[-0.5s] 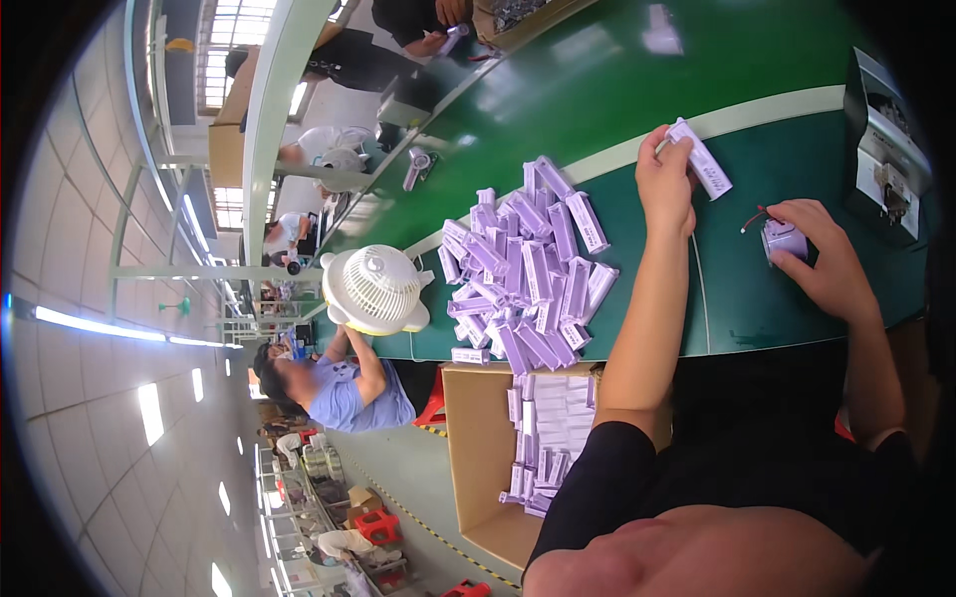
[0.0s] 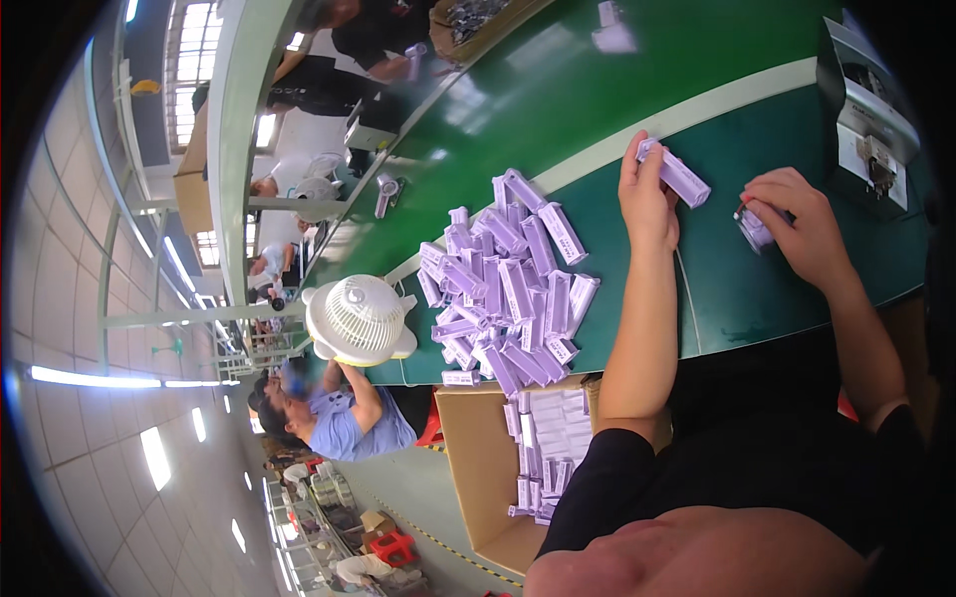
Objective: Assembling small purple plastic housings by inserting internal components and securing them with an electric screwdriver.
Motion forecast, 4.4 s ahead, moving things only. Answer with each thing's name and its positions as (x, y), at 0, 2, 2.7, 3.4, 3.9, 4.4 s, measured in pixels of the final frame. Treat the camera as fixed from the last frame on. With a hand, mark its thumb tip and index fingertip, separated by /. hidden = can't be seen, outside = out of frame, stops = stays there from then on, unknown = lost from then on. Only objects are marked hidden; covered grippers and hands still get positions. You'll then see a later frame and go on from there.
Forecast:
long purple plastic handle housing: (675, 175) (675, 215) (710, 224) (718, 192) (731, 199) (741, 201)
round purple fan head with wires: (756, 227) (747, 210) (757, 216) (760, 213) (757, 221) (760, 224)
left hand: (650, 146)/(643, 132) (674, 188)/(679, 177) (704, 214)/(711, 199) (718, 208)/(694, 155) (732, 214)/(709, 151) (739, 216)/(724, 156)
right hand: (758, 207)/(752, 195) (747, 198)/(748, 192) (745, 216)/(742, 195) (753, 220)/(754, 184) (755, 239)/(753, 186) (751, 243)/(755, 188)

